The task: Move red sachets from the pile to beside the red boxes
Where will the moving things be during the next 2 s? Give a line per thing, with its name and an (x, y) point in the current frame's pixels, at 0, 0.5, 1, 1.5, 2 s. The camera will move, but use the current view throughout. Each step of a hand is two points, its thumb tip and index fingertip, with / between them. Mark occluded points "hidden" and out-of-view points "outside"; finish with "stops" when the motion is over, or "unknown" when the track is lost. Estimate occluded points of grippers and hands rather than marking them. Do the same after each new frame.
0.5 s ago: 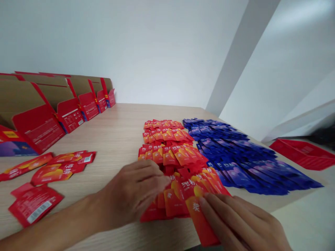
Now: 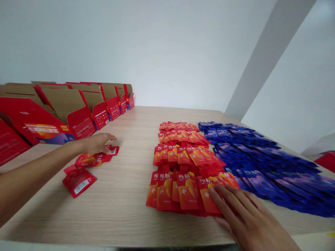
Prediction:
red sachet with orange fruit print: (108, 146) (107, 147) (147, 127) (179, 140) (176, 151)
left hand: (110, 151)/(117, 141) (103, 150)/(107, 144) (149, 117)/(140, 119) (182, 135)/(170, 135) (176, 146)/(170, 141)
right hand: (224, 217)/(211, 194) (221, 217)/(214, 189) (216, 154)/(210, 153) (201, 137)/(200, 139) (203, 141)/(201, 143)

